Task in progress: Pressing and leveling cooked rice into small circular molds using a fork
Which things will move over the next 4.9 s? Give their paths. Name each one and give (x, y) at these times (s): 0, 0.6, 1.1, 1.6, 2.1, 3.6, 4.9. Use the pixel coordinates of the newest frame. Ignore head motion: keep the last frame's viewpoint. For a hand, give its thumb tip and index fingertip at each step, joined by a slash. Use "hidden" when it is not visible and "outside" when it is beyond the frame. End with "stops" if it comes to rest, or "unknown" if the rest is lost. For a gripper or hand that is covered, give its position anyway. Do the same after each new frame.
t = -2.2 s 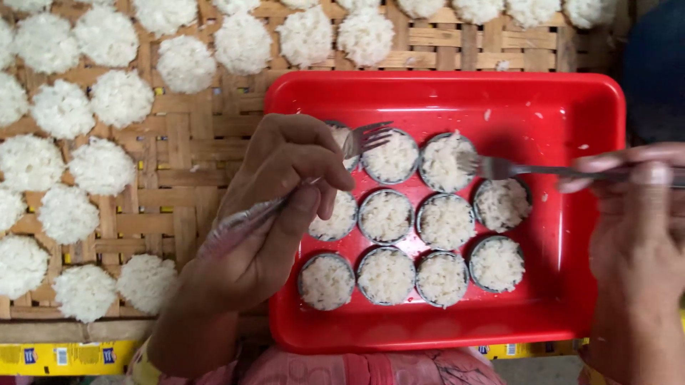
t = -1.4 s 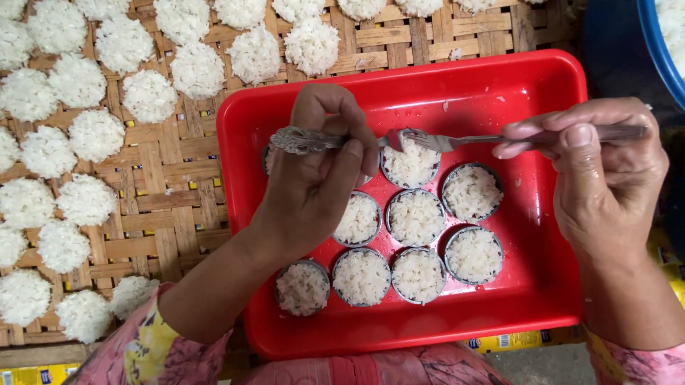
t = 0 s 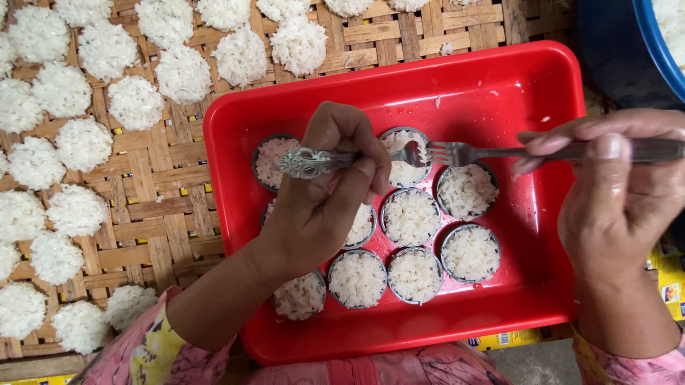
metal fork with ornate handle: (348, 159) (341, 165) (328, 167) (324, 167) (295, 163) (304, 174) (410, 177)
metal fork with plain handle: (551, 152) (537, 150) (548, 148) (535, 157) (513, 161) (490, 147) (584, 213)
left hand: (367, 161)/(370, 154) (359, 165)/(362, 165) (347, 169)/(349, 163) (343, 170)/(344, 161) (314, 164)/(302, 155) (324, 173)/(320, 171) (424, 180)/(429, 181)
right hand: (612, 134)/(595, 130) (603, 124)/(587, 125) (616, 127)/(590, 125) (590, 134)/(578, 134) (563, 143)/(553, 143) (533, 137)/(519, 143) (665, 204)/(643, 201)

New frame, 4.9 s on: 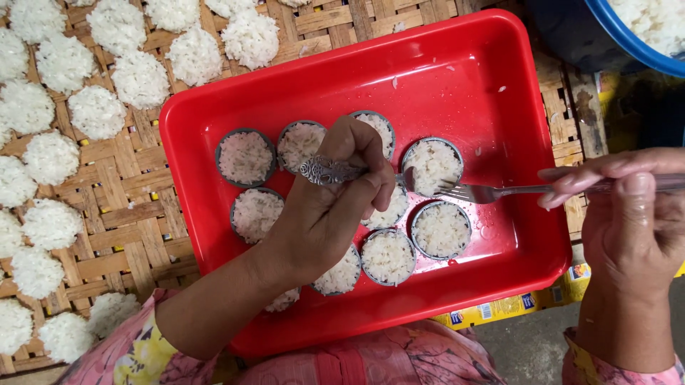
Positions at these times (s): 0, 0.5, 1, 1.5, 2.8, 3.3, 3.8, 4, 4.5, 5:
metal fork with ornate handle: (355, 173) (369, 178) (390, 174) (421, 174) (407, 195) (399, 194) (393, 196) (388, 200) (373, 201) (367, 201)
metal fork with plain handle: (557, 188) (582, 175) (582, 185) (572, 198) (574, 179) (578, 179) (562, 178) (565, 177) (558, 185) (557, 184)
left hand: (371, 174)/(375, 175) (388, 179)/(392, 180) (406, 174)/(413, 181) (436, 170)/(439, 180) (431, 190)/(432, 204) (418, 189)/(426, 198) (409, 195)/(415, 203) (406, 194)/(411, 206) (389, 195)/(394, 204) (385, 195)/(388, 203)
right hand: (637, 173)/(615, 170) (682, 174)/(659, 162) (670, 185)/(640, 180) (683, 222)/(648, 205) (661, 165)/(637, 161) outside/(662, 159) (646, 160)/(628, 156) (653, 158)/(632, 155) (644, 165)/(623, 163) (636, 165)/(616, 163)

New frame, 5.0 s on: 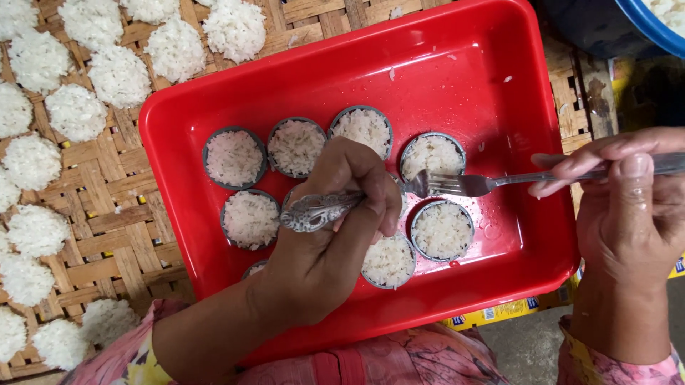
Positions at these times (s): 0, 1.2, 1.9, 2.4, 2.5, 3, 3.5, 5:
metal fork with ornate handle: (354, 200) (300, 212) (241, 211) (238, 221) (221, 225) (232, 236) (244, 236) (283, 253)
metal fork with plain handle: (554, 175) (510, 187) (471, 190) (457, 199) (478, 199) (458, 222) (483, 222) (518, 237)
left hand: (373, 194)/(376, 202) (317, 209)/(324, 217) (263, 203)/(256, 209) (260, 214)/(257, 223) (246, 217)/(237, 221) (256, 231)/(256, 239) (266, 227)/(271, 237) (304, 245)/(306, 257)
right hand: (636, 155)/(616, 152) (555, 172)/(539, 170) (512, 189)/(503, 187) (505, 197)/(485, 198) (547, 192)/(532, 191) (497, 218)/(481, 215) (545, 219)/(528, 210) (619, 247)/(591, 243)

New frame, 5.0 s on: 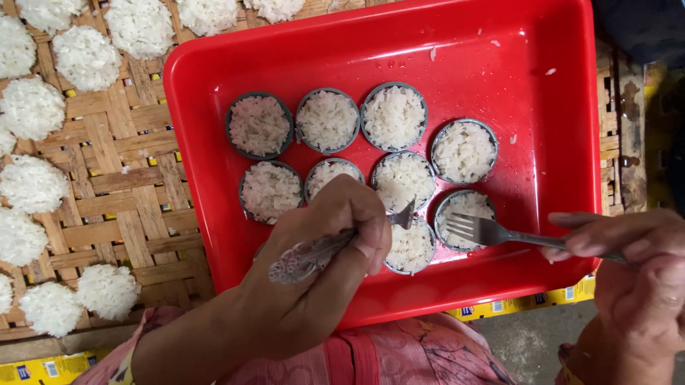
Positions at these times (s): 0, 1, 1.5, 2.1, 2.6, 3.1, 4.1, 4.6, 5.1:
metal fork with ornate handle: (342, 240) (432, 242) (446, 248) (441, 237) (450, 243) (454, 252) (455, 253) (438, 259) (439, 261)
metal fork with plain handle: (557, 243) (593, 228) (598, 234) (605, 224) (606, 225) (590, 243) (585, 271) (598, 270) (595, 264)
left hand: (366, 233)/(369, 246) (454, 240)/(457, 257) (468, 245)/(471, 262) (463, 232)/(466, 248) (475, 240)/(473, 260) (470, 251)/(475, 266) (478, 254)/(480, 267) (450, 259)/(458, 270) (458, 260)/(461, 275)
right hand: (675, 264)/(635, 256) outside/(660, 228) outside/(666, 240) outside/(677, 215) outside/(654, 225) outside/(673, 243) (672, 295)/(628, 285) outside/(648, 281) outside/(647, 274)

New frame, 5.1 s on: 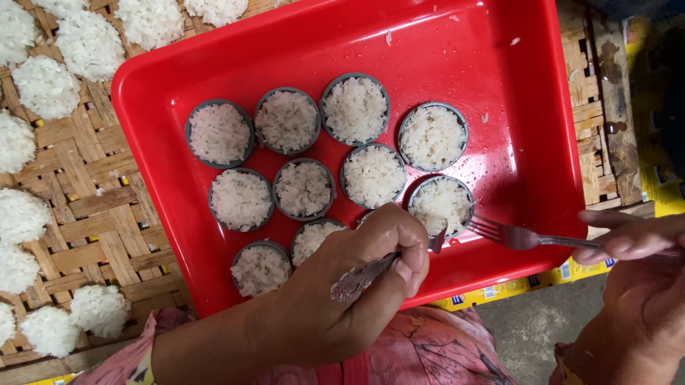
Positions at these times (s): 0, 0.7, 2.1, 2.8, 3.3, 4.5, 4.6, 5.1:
metal fork with ornate handle: (389, 261) (379, 257) (348, 242) (351, 239) (290, 211) (288, 222) (284, 227) (282, 235)
metal fork with plain handle: (578, 243) (567, 239) (561, 226) (573, 215) (560, 179) (531, 190) (532, 198) (506, 230)
left hand: (408, 259)/(411, 274) (389, 259)/(398, 264) (361, 241)/(367, 250) (369, 240)/(373, 246) (314, 203)/(309, 217) (309, 213)/(309, 223) (303, 217)/(303, 229) (304, 227)/(304, 238)
right hand: outside/(632, 249) (683, 234)/(650, 225) (683, 229)/(659, 212) outside/(643, 220) (680, 168)/(634, 160) (659, 199)/(620, 183) (627, 187)/(597, 183) (549, 251)/(545, 234)

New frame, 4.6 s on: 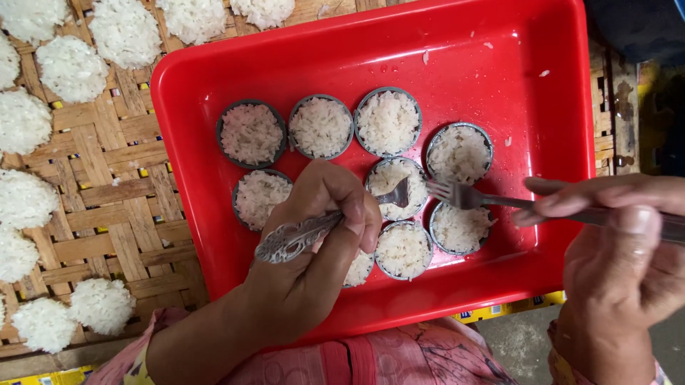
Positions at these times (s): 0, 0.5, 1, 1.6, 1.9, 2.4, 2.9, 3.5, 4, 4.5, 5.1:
metal fork with ornate handle: (334, 219) (331, 227) (317, 225) (241, 223) (248, 228) (249, 228) (264, 231) (198, 236) (205, 237) (163, 247) (150, 253)
metal fork with plain handle: (551, 210) (532, 236) (540, 227) (512, 225) (496, 222) (499, 238) (503, 219) (464, 223) (466, 202) (469, 202) (400, 220)
left hand: (353, 211)/(354, 223) (353, 221)/(355, 231) (340, 217)/(344, 227) (270, 215)/(261, 221) (271, 218)/(268, 230) (271, 218)/(271, 229) (285, 221)/(287, 234) (225, 240)/(214, 240) (228, 224)/(228, 239) (197, 244)/(181, 248) (181, 245)/(168, 255)
right hand: (642, 204)/(612, 198) (578, 256)/(568, 242) (633, 230)/(595, 217) (580, 216)/(569, 213) (555, 228)/(545, 216) (551, 326)/(543, 232) (591, 231)/(576, 224) (515, 221)/(498, 212) (512, 187)/(508, 185) (542, 192)/(534, 188) (438, 212)/(428, 208)

